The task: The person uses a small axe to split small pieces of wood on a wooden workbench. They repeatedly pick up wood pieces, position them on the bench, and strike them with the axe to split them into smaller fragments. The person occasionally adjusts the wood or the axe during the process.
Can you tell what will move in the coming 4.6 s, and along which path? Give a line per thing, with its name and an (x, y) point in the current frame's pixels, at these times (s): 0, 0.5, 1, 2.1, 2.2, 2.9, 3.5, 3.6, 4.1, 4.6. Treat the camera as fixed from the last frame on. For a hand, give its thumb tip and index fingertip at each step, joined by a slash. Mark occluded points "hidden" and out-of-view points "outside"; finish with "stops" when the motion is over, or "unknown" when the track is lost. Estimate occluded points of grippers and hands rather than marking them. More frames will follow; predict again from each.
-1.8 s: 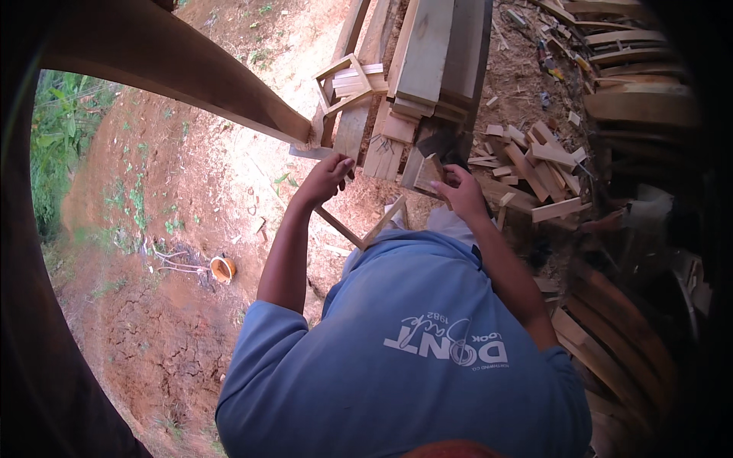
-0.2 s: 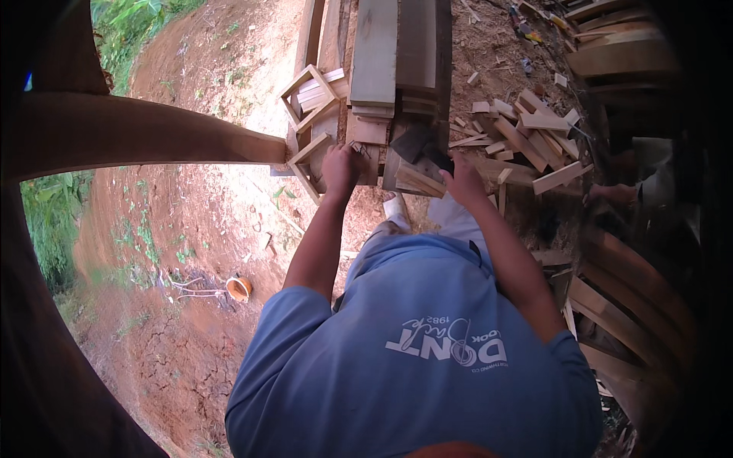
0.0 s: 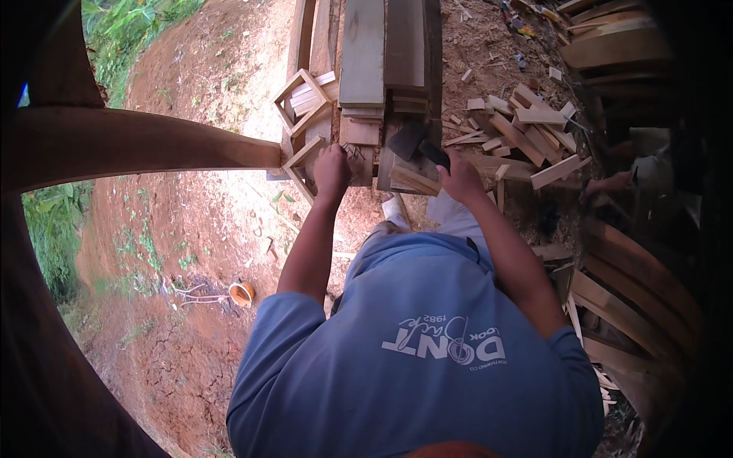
small axe with black handle: (419, 145) (439, 152) (433, 148) (429, 147) stops
left hand: (345, 157)/(342, 153) (376, 178)/(380, 171) (384, 165)/(386, 161) (381, 167)/(387, 161) (381, 168)/(387, 161) (387, 166)/(390, 164) stops
right hand: (440, 167)/(446, 153) (432, 186)/(452, 175) (429, 182)/(447, 174) (429, 181)/(447, 170) stops

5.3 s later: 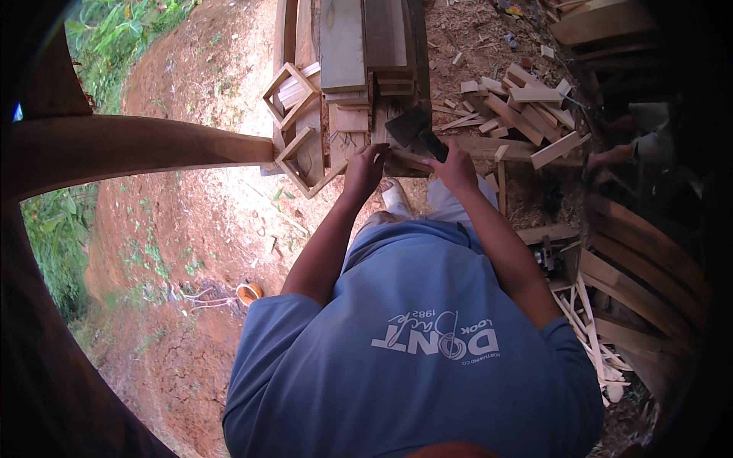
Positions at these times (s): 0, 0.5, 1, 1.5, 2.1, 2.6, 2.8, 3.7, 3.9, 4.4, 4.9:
small axe with black handle: (419, 132) (420, 132) (419, 132) (424, 130) (414, 169) (413, 166) (411, 166) (416, 167) (407, 167) (420, 168) (478, 179)
short wooden slat: (410, 160) (409, 160) (408, 161) (411, 160) (402, 168) (399, 168) (400, 170) (401, 168) (395, 168) (404, 167) (412, 163)
left hand: (385, 154)/(386, 147) (379, 153)/(383, 148) (380, 152)/(382, 149) (385, 155)/(386, 147) (390, 161)/(389, 150) (391, 161)/(389, 152) (391, 160)/(389, 153) (390, 159)/(389, 153) (390, 160)/(386, 153) (392, 159)/(388, 153) (408, 168)/(393, 182)
right hand: (426, 160)/(444, 149) (426, 160)/(445, 147) (426, 161)/(444, 148) (435, 155)/(445, 150) (424, 188)/(426, 191) (424, 186)/(423, 189) (424, 184)/(425, 191) (425, 185)/(426, 191) (419, 187)/(420, 190) (429, 186)/(430, 194) (480, 200)/(477, 208)

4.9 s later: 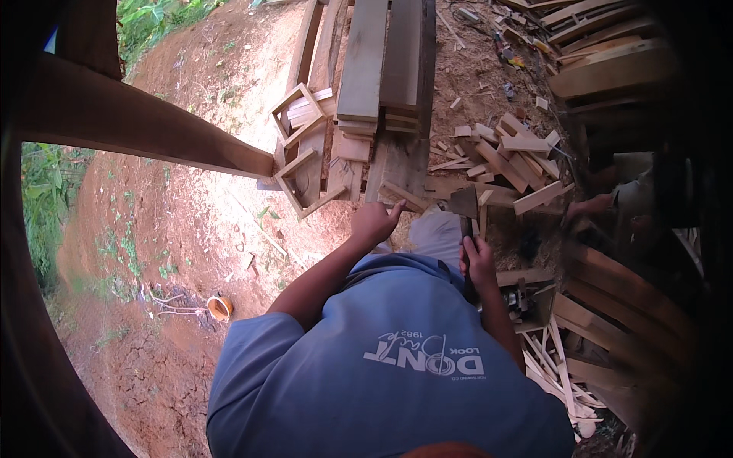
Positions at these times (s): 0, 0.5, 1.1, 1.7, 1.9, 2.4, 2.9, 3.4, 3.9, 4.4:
small axe with black handle: (465, 218) (451, 200) (463, 191) (475, 215) (465, 207) (436, 183) (427, 185) (430, 185) (442, 184) (438, 187)
short wooden slat: (404, 197) hidden hidden (396, 169) (398, 168) (404, 169) (401, 167) (401, 167) (408, 168) (400, 175)
left hand: (400, 201)/(384, 213) (376, 174)/(367, 163) (407, 167)/(405, 158) (400, 179)/(400, 161) (403, 179)/(401, 161) (411, 173)/(407, 169) (406, 174)/(406, 170) (406, 175)/(405, 166) (408, 179)/(408, 161) (402, 184)/(404, 170)
right hand: (465, 237)/(461, 245) (444, 221)/(440, 226) (443, 220)/(446, 219) (466, 245)/(464, 242) (459, 239)/(459, 237) (440, 214)/(445, 215) (435, 212)/(440, 206) (435, 212)/(440, 202) (443, 215)/(447, 207) (441, 218)/(445, 213)

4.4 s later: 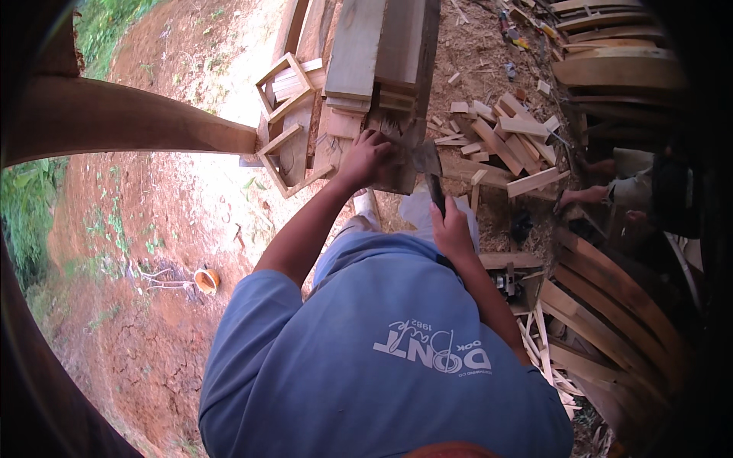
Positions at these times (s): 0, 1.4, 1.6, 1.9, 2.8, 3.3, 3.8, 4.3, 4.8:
small axe with black handle: (432, 172) (428, 170) (443, 180) (439, 178) (465, 190) (419, 178) (423, 179) (422, 178) (450, 186)
right hand: (433, 205)/(437, 199) (430, 202)/(437, 187) (433, 206)/(441, 189) (432, 208)/(441, 192) (452, 221)/(457, 210) (424, 208)/(429, 195) (424, 207)/(431, 190) (423, 206)/(431, 192) (442, 221)/(444, 213)

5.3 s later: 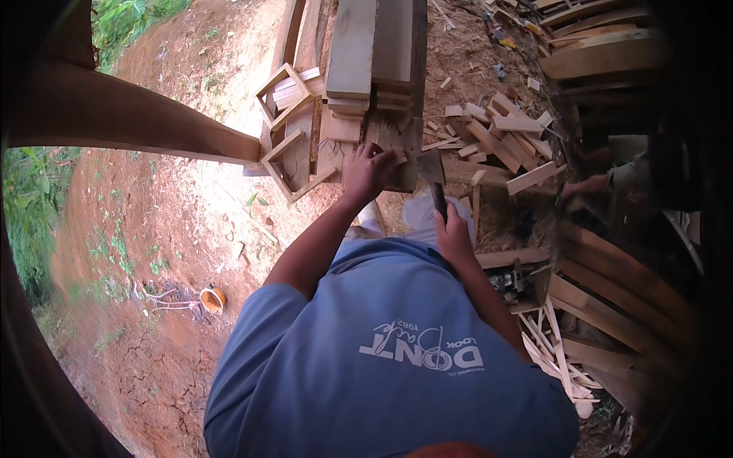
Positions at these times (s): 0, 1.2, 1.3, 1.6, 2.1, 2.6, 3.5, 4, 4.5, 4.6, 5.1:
small axe with black handle: (434, 180) (432, 182) (436, 180) (434, 172) (399, 145) (390, 141) stops
short wooden slat: (394, 160) (394, 159) (393, 157) (369, 176) (360, 205) (393, 184) (422, 175) (428, 148) (418, 165) (419, 171) (415, 183)
three-sided wooden frame: (292, 167) (292, 167) (292, 167) (292, 167) (292, 167) (292, 167) (323, 174) (369, 177) (404, 182) (405, 185) (405, 192)
left hand: (389, 169)/(391, 152) (390, 171)/(388, 152) (390, 169)/(387, 150) (367, 171)/(370, 164) (365, 198)/(355, 193) (373, 172)/(370, 175) (301, 161)/(295, 151) (341, 170)/(349, 145) (396, 167)/(401, 152) (395, 170)/(403, 156) (398, 177)/(405, 163)
right hand: (436, 212)/(440, 203) (433, 213)/(437, 199) (435, 213)/(438, 199) (433, 197)/(440, 187) (416, 176)/(425, 158) (401, 188)/(396, 181) (418, 180)/(419, 170) (424, 157)/(427, 144) (414, 176)/(425, 158) (415, 184)/(426, 165) (410, 194)/(423, 174)

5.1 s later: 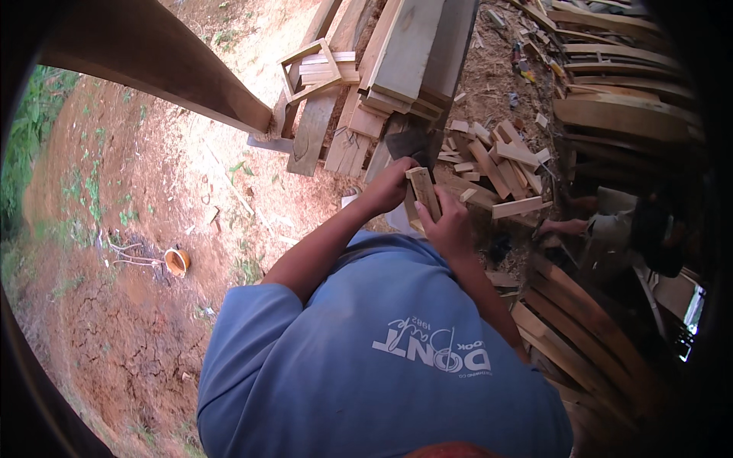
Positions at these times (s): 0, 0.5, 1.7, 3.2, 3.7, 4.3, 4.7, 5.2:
short wooden slat: (426, 195) (420, 196) (415, 199) (417, 198) (417, 198) (414, 195) (413, 193) (411, 190)
three-sided wooden frame: (410, 199) (407, 197) (404, 194) (406, 199) (405, 198) (404, 194) (401, 181) (402, 178)
left hand: (406, 183)/(416, 171) (410, 187)/(417, 173) (414, 188)/(415, 181) (416, 187)/(417, 181) (416, 186)/(418, 180) (413, 188)/(417, 178) (402, 207)/(398, 206) (413, 196)/(407, 216)
right hand: (420, 205)/(435, 187) (416, 211)/(430, 184) (410, 216)/(426, 187) stops

